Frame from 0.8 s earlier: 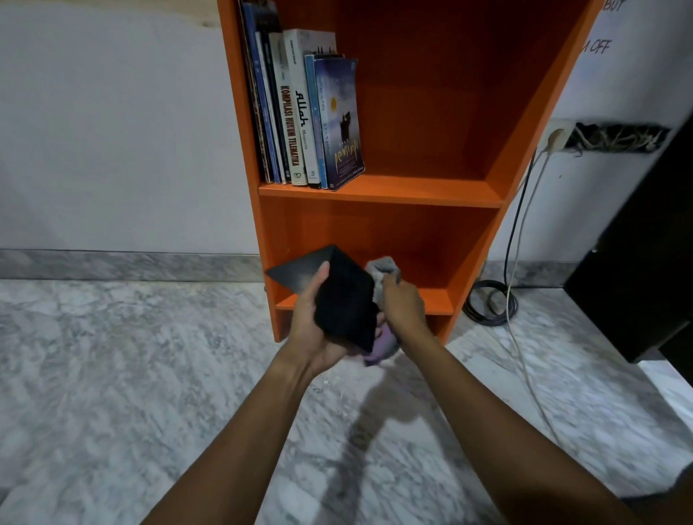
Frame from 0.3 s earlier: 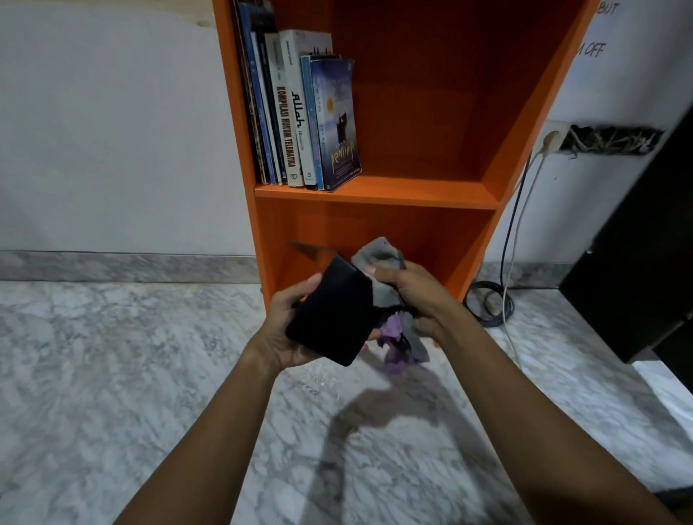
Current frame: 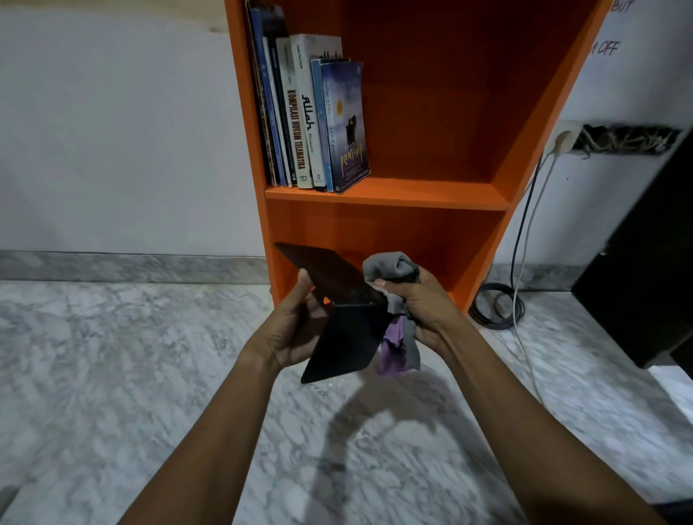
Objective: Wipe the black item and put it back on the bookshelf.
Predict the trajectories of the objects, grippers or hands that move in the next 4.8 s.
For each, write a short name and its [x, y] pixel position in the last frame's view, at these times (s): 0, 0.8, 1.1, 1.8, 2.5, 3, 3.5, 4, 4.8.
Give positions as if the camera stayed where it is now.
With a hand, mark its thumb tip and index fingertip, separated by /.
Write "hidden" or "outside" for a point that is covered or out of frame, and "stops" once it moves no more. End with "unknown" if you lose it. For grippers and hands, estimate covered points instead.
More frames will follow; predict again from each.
black metal bookend: [346, 308] [362, 318] [367, 307] [350, 200] [403, 128] [395, 144] [386, 149] [381, 147] [341, 138]
gray and purple rag: [395, 316] [345, 240] [391, 292] [374, 293] [422, 200] [412, 189] [406, 192] [400, 191] [364, 200]
row of books: [312, 110] [312, 110] [312, 110] [312, 110] [312, 110] [307, 104] [304, 106] [302, 97] [299, 99]
left hand: [323, 273]/[358, 279] [362, 295]/[373, 271] [371, 306]/[388, 288] [360, 168]/[354, 161] [418, 106]/[386, 71] [347, 143]/[270, 127] [345, 151]/[270, 143] [345, 142]/[276, 137] [339, 147]/[269, 139]
right hand: [374, 290]/[374, 271] [324, 243]/[314, 220] [361, 243]/[356, 253] [390, 242]/[375, 254] [412, 165]/[427, 167] [400, 182]/[402, 178] [392, 186]/[398, 181] [388, 184]/[393, 180] [347, 187]/[347, 187]

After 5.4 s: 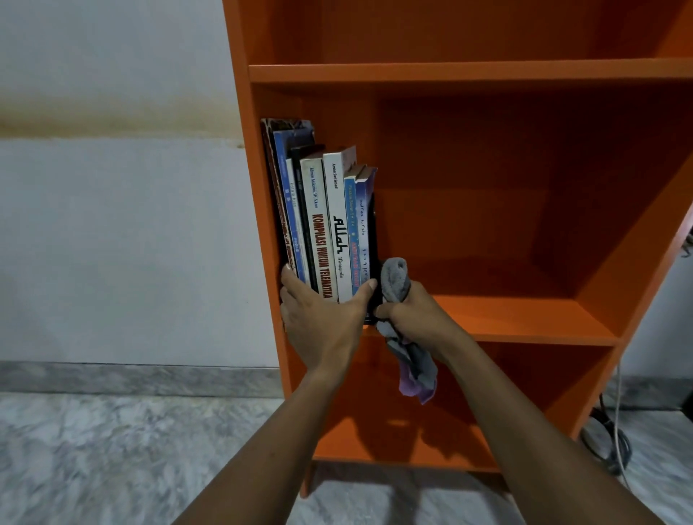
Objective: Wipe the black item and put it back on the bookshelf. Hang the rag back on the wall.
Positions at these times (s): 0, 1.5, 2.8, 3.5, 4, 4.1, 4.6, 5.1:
gray and purple rag: [403, 336] [320, 504] [460, 340] [249, 420] outside outside outside outside
row of books: [327, 222] [317, 232] [317, 232] [317, 232] [317, 232] [317, 232] hidden hidden
left hand: [373, 277]/[286, 264] [294, 424]/[282, 453] [389, 361]/[401, 324] [222, 410]/[260, 374] outside outside outside outside
right hand: [378, 314]/[379, 311] [364, 447]/[358, 430] [429, 300]/[427, 299] [260, 366]/[238, 347] outside outside outside outside

